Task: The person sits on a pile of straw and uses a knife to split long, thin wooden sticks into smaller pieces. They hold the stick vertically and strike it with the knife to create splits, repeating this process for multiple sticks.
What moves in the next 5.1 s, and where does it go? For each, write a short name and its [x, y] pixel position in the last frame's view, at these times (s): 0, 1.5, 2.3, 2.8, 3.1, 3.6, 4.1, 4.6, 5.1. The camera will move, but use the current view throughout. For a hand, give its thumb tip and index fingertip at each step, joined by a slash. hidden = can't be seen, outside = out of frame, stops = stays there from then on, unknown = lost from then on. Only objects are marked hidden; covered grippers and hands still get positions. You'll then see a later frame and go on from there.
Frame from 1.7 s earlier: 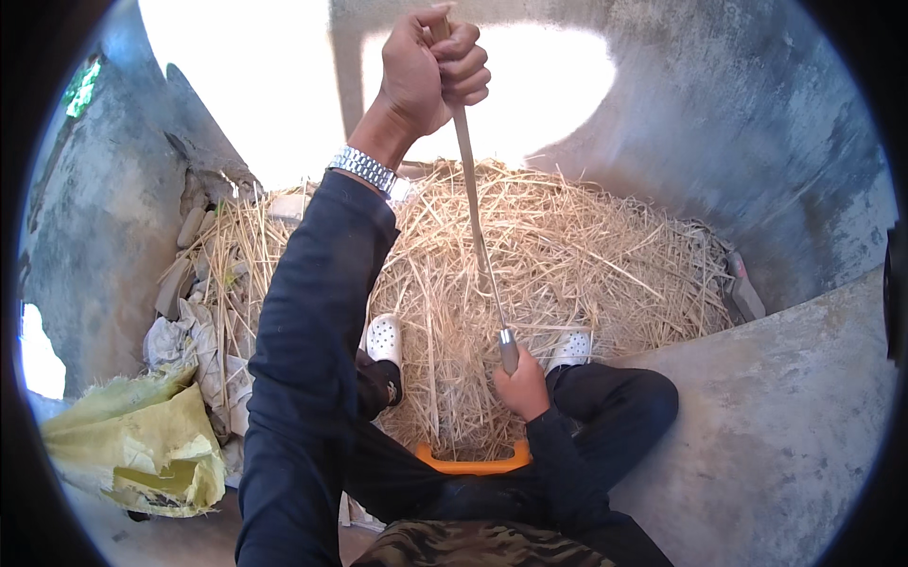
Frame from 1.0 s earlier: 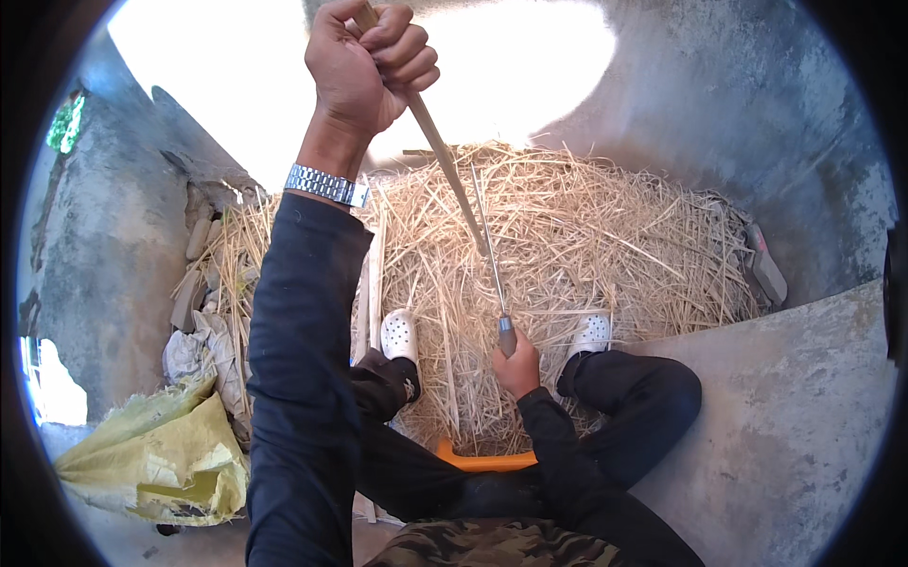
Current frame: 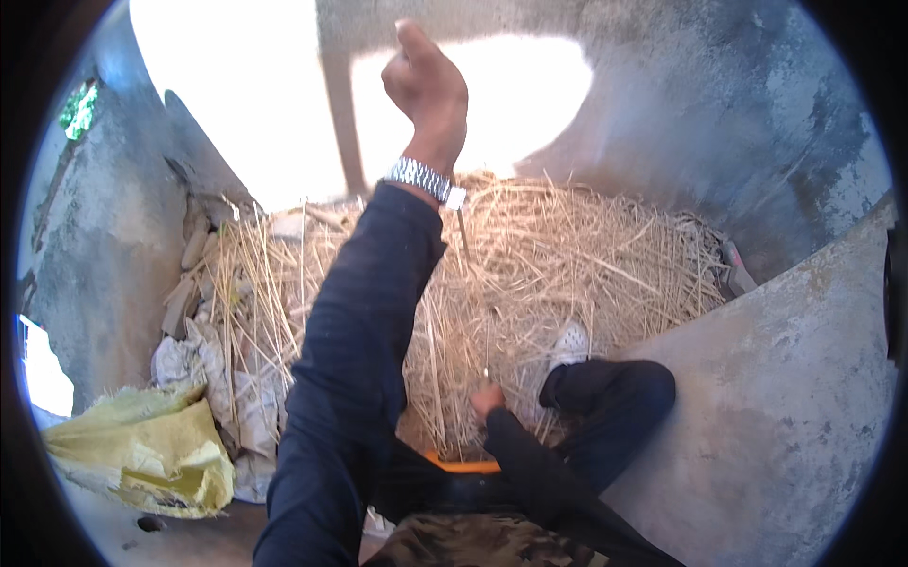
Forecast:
long thin bamboo strip: [461, 227] [450, 179] [437, 184] [464, 186] [438, 191] [430, 192] [425, 170] [439, 191] [441, 183]
machete with wooden handle: [487, 354] [474, 311] [480, 310] [496, 359] [489, 298] [483, 309] [483, 358] [524, 224] [489, 269]
left hand: [402, 25]/[426, 70] [424, 31]/[435, 66] [407, 37]/[414, 63] [417, 29]/[434, 56] [389, 35]/[406, 70] [348, 56]/[374, 93] [373, 48]/[382, 100] [373, 51]/[388, 103] [376, 52]/[403, 101]
right hand: [472, 393]/[481, 381] [472, 356]/[477, 353] [471, 361]/[476, 365] [488, 394]/[495, 383] [472, 363]/[479, 366] [476, 374]/[481, 377] [477, 380]/[486, 383] [466, 327]/[473, 328] [459, 346]/[463, 352]

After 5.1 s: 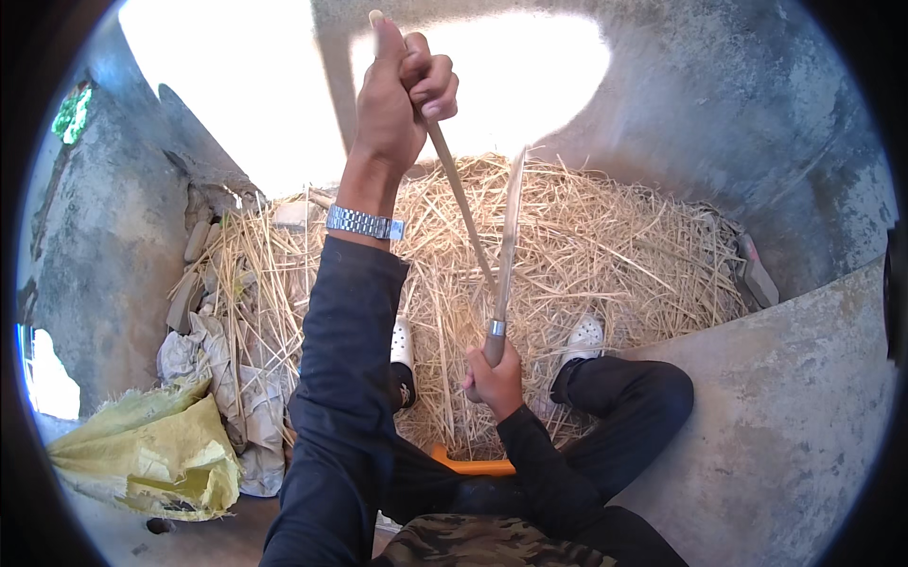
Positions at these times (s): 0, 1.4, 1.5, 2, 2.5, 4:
long thin bamboo strip: [453, 173] [443, 188] [434, 188] [467, 177] [471, 180] [455, 182]
machete with wooden handle: [506, 262] [485, 316] [484, 304] [516, 262] [519, 254] [503, 299]
left hand: [370, 22]/[406, 78] [337, 55]/[377, 102] [316, 68]/[359, 111] [384, 22]/[417, 79] [409, 25]/[431, 82] [382, 26]/[408, 79]
right hand: [473, 345]/[477, 351] [482, 369]/[487, 365] [477, 381]/[483, 377] [488, 365]/[496, 358] [490, 356]/[495, 354] [491, 367]/[496, 361]

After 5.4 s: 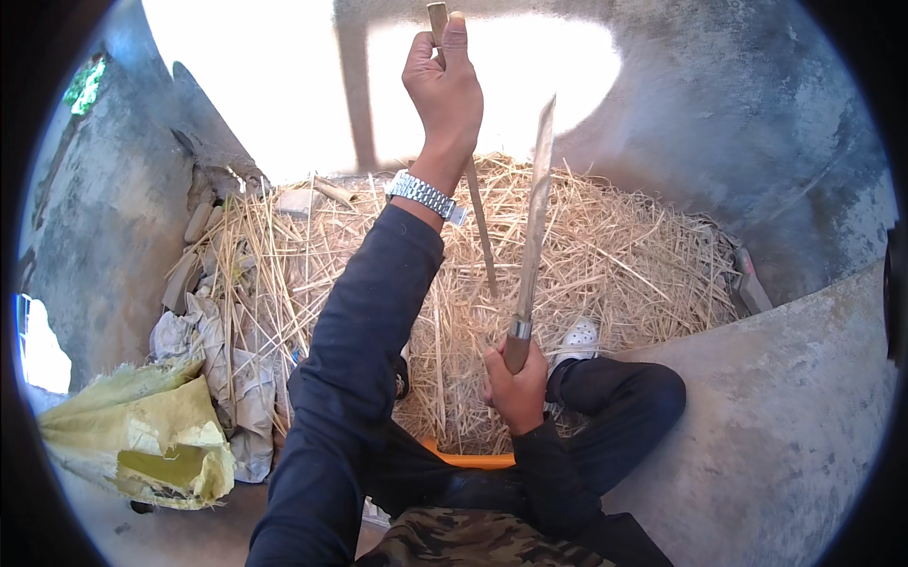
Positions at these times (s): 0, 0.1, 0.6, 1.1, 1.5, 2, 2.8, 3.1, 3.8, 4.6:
long thin bamboo strip: [472, 181] [472, 179] [471, 174] [451, 174] [463, 176] [465, 185] [461, 173] [462, 180] [441, 185] [453, 181]
machete with wooden handle: [533, 248] [513, 268] [486, 269] [488, 302] [486, 317] [501, 345] [503, 345] [476, 274] [457, 298] [486, 308]
left hand: [460, 23]/[463, 54] [455, 22]/[460, 52] [444, 18]/[453, 50] [402, 30]/[413, 60] [418, 24]/[425, 55] [425, 24]/[430, 49] [377, 35]/[421, 73] [361, 41]/[412, 76] [333, 49]/[376, 82] [365, 37]/[400, 75]
right hand: [489, 354]/[498, 350] [481, 353]/[490, 344] [475, 349]/[480, 344] [473, 348]/[478, 341] [481, 366]/[487, 356] [493, 377]/[499, 376] [487, 377]/[490, 375] [463, 350]/[468, 347] [455, 346]/[459, 327] [479, 370]/[487, 366]

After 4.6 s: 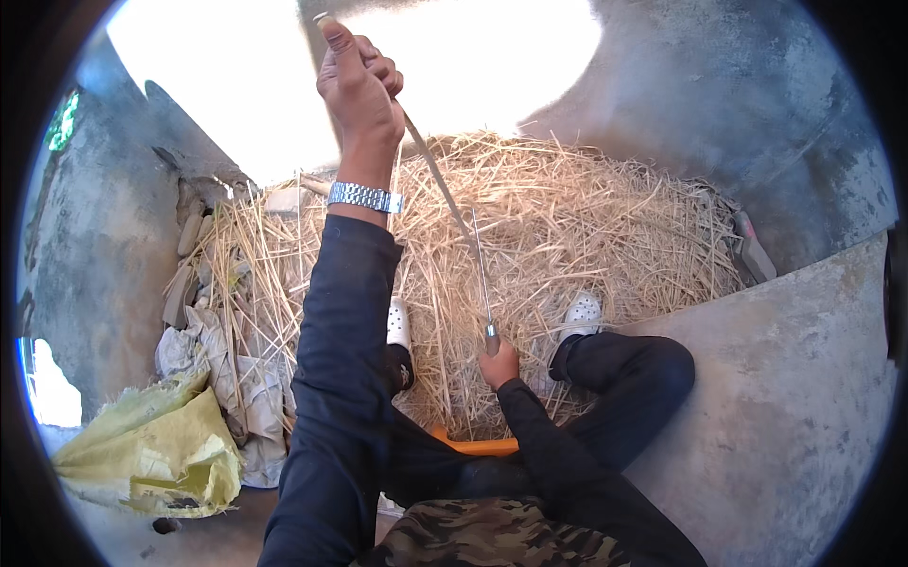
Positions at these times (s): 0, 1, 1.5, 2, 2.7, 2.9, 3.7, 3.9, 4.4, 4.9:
long thin bamboo strip: [433, 164] [399, 192] [390, 183] [395, 180] [403, 176] [399, 178] [397, 176] [390, 179] [384, 184] [406, 178]
machete with wooden handle: [485, 291] [426, 249] [454, 255] [496, 309] [473, 299] [507, 338] [507, 313] [503, 281] [499, 308] [471, 270]
left hand: [323, 26]/[366, 60] [250, 89]/[301, 124] [262, 83]/[304, 126] [267, 76]/[306, 117] [270, 66]/[313, 110] [265, 62]/[307, 103] [271, 65]/[315, 105] [260, 70]/[312, 102] [253, 82]/[304, 107] [252, 90]/[317, 106]
right hand: [483, 354]/[492, 349] [444, 353]/[452, 337] [469, 342]/[474, 338] [490, 345]/[495, 336] [476, 350]/[483, 340] [500, 360]/[504, 359] [507, 354]/[509, 363] [502, 352]/[507, 350] [493, 365]/[496, 369] [461, 335]/[466, 331]

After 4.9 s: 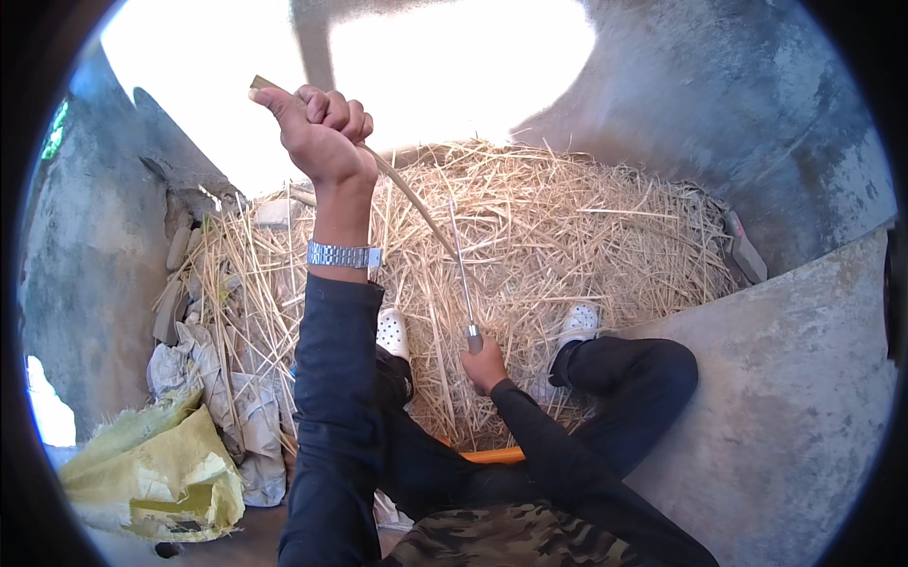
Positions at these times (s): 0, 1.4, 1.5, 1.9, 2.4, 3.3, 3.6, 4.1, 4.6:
long thin bamboo strip: [407, 191] [409, 177] [410, 182] [408, 183] [425, 185] [417, 172] [432, 174] [414, 174] [416, 184]
machete with wooden handle: [464, 281] [489, 318] [484, 304] [495, 316] [505, 337] [500, 315] [493, 302] [503, 325] [495, 324]
left hand: [246, 99]/[312, 117] [267, 96]/[326, 126] [260, 97]/[320, 125] [255, 102]/[313, 129] [268, 96]/[328, 126] [293, 77]/[345, 116] [309, 57]/[356, 100] [295, 61]/[340, 107] [301, 55]/[342, 102]
right hand: [458, 346]/[462, 342] [487, 360]/[490, 359] [482, 355]/[486, 353] [493, 368]/[495, 370] [490, 356]/[494, 356] [492, 364]/[497, 367] [501, 369]/[507, 368] [499, 363]/[506, 367] [506, 373]/[512, 372]

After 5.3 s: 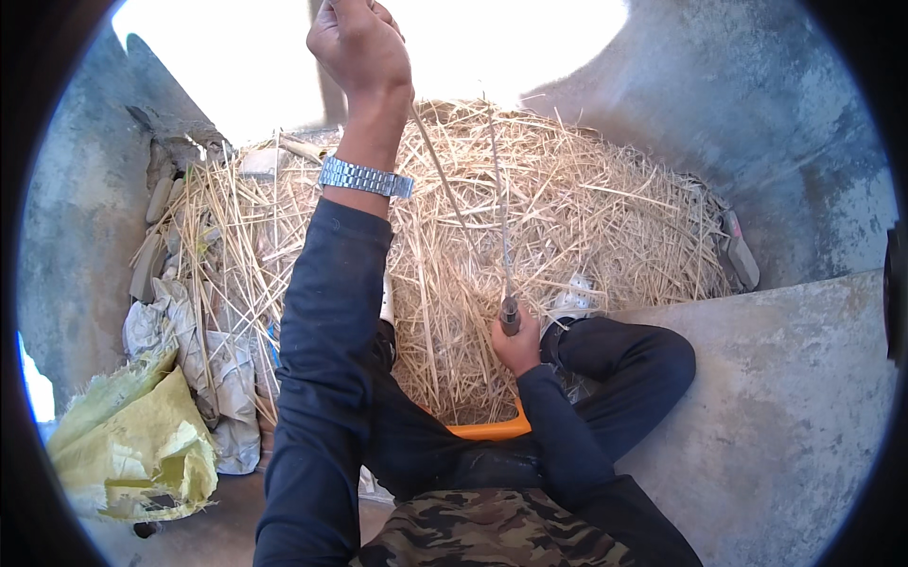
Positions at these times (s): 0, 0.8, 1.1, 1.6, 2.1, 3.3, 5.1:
long thin bamboo strip: [424, 135] [270, 250] [278, 288] [403, 345] [641, 259] [540, 216] [549, 192]
machete with wooden handle: [504, 234] [534, 294] [566, 272] [720, 287] hidden [559, 312] [473, 270]
right hand: [495, 324]/[499, 315] [509, 373]/[513, 375] [513, 358]/[510, 361] [595, 293]/[589, 306] [762, 214]/[729, 205] [528, 409]/[531, 412] [460, 373]/[458, 368]

